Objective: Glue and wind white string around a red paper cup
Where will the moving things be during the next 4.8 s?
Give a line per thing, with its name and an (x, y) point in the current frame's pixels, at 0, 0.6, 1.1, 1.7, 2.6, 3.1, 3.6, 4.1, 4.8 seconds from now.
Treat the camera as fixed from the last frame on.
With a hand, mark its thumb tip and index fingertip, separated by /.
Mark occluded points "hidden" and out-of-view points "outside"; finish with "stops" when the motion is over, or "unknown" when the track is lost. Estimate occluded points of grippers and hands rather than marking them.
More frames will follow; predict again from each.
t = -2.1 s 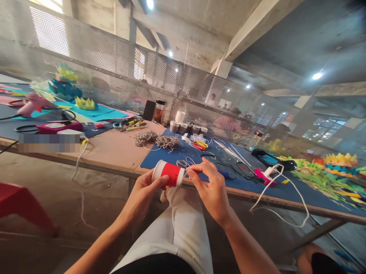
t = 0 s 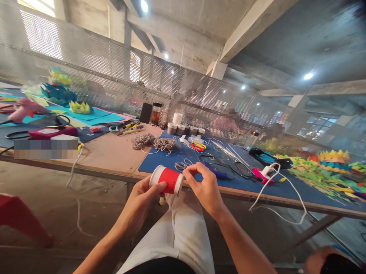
left hand: (167, 182)/(167, 184) (167, 181)/(168, 180) (167, 181)/(168, 178) (167, 181)/(169, 176) (165, 181)/(166, 181) (163, 175)/(166, 177) (165, 176)/(170, 174) (169, 176)/(174, 178) (170, 176)/(171, 169)
right hand: (186, 171)/(186, 175) (186, 171)/(185, 175) (185, 171)/(185, 174) (185, 172)/(184, 174) (185, 172)/(184, 175) (186, 170)/(183, 172) (187, 173)/(184, 172) (185, 177)/(182, 174) (197, 185)/(195, 176)

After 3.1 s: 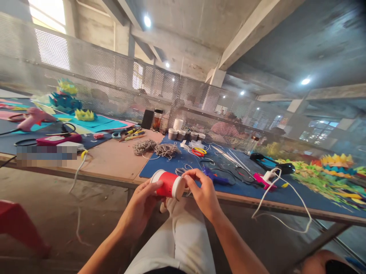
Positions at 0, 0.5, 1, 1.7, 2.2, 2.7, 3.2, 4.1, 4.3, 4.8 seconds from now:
red and white paper cup: (168, 184) (170, 188) (169, 191) (167, 179) (169, 178) (169, 178) (170, 178) (165, 176) stops
blue hot glue gun: (214, 177) (214, 177) (214, 177) (214, 177) (210, 177) (218, 180) (232, 183) (209, 206) (206, 206) (204, 204)
left hand: (164, 181)/(166, 184) (166, 182)/(171, 180) (170, 182)/(175, 184) (171, 182)/(172, 175) (172, 181)/(174, 176) (172, 182)/(173, 178) (172, 182)/(174, 176) (170, 180)/(171, 174) stops
right hand: (187, 176)/(183, 178) (187, 179)/(185, 178) (186, 183)/(182, 180) (198, 191)/(195, 182) (219, 183)/(215, 175) (222, 188)/(218, 176) (223, 187)/(220, 182) (201, 212)/(203, 213) (200, 212)/(203, 214) (198, 210)/(202, 213)

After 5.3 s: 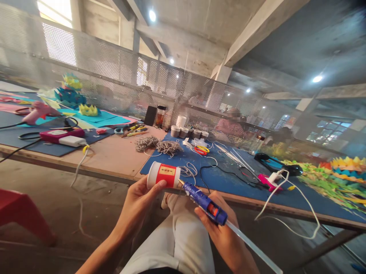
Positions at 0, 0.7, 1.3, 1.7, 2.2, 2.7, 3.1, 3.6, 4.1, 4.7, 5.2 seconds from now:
blue hot glue gun: (205, 204) (206, 203) (207, 200) (207, 199) (207, 198) (208, 199) (222, 191) (222, 178) (213, 175) (212, 177) (212, 179)
right hand: (199, 209)/(203, 213) (199, 207)/(200, 203) (200, 204)/(202, 202) (201, 202)/(202, 198) (201, 202)/(202, 197) (201, 204)/(202, 199) (210, 199)/(205, 198) (222, 186)/(222, 175) (219, 181)/(213, 170) (221, 180)/(212, 171) (183, 202)/(189, 182)

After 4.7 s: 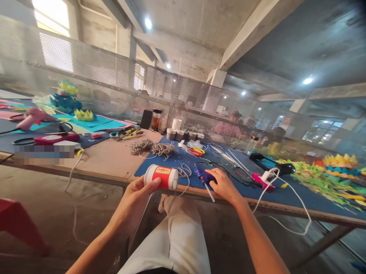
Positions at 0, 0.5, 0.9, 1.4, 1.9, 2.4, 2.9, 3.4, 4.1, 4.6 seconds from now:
red and white paper cup: (161, 177) (157, 176) (153, 179) (155, 185) (155, 187) (154, 187) (154, 188) stops
white string: (184, 173) (184, 173) (182, 173) (178, 171) stops
left hand: (162, 178)/(167, 175) (157, 177)/(163, 172) (155, 179)/(160, 174) (157, 187)/(162, 181) (157, 188)/(161, 183) (155, 188)/(160, 182) (155, 188)/(160, 181) (155, 187)/(159, 180) stops
right hand: (214, 180)/(206, 171) (175, 201)/(181, 182) (177, 188)/(177, 191) (173, 179)/(172, 182) (172, 174)/(171, 178) (173, 173)/(173, 177) (175, 175)/(174, 180) (175, 176)/(174, 182) stops

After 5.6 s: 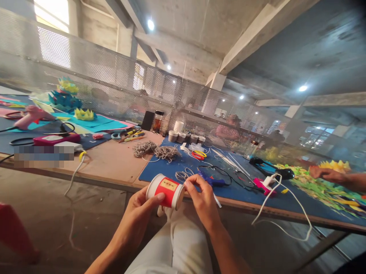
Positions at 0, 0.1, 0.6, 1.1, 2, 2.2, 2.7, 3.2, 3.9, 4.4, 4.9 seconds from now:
red and white paper cup: (165, 191) (165, 191) (165, 192) (166, 192) (165, 192) (168, 193) (170, 198) (170, 191) (175, 191) (178, 190) (178, 189)
blue hot glue gun: (213, 180) (213, 180) (213, 180) (213, 180) (213, 180) (213, 180) (213, 180) (213, 180) (213, 180) (235, 190) (237, 210)
left hand: (166, 194)/(169, 189) (166, 194)/(169, 188) (166, 193)/(169, 189) (168, 194)/(170, 190) (165, 195)/(167, 185) (168, 197)/(170, 187) (173, 193)/(176, 193) (173, 192)/(177, 187) (178, 193)/(179, 188) (181, 191)/(180, 187) (181, 193)/(180, 187)
right hand: (187, 181)/(186, 187) (187, 181)/(186, 187) (187, 182)/(185, 188) (187, 182)/(185, 188) (187, 188)/(184, 187) (189, 188)/(187, 188) (189, 193)/(187, 191) (208, 191)/(205, 183) (219, 186)/(211, 174) (220, 193)/(215, 189) (215, 212)/(210, 209)

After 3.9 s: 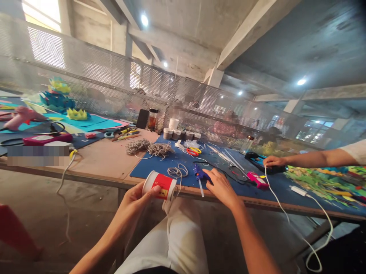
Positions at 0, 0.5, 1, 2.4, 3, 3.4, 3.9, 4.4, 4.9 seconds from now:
blue hot glue gun: (201, 174) (217, 182) (212, 199) (196, 206) (196, 207) (197, 206) (197, 206) (198, 203) (198, 201)
right hand: (210, 180)/(203, 169) (208, 186)/(205, 183) (200, 204)/(197, 202) (193, 210)/(191, 215) (190, 213)/(192, 219) (189, 213)/(192, 217) (190, 212)/(192, 215) (191, 210)/(191, 211) (191, 209)/(193, 212)

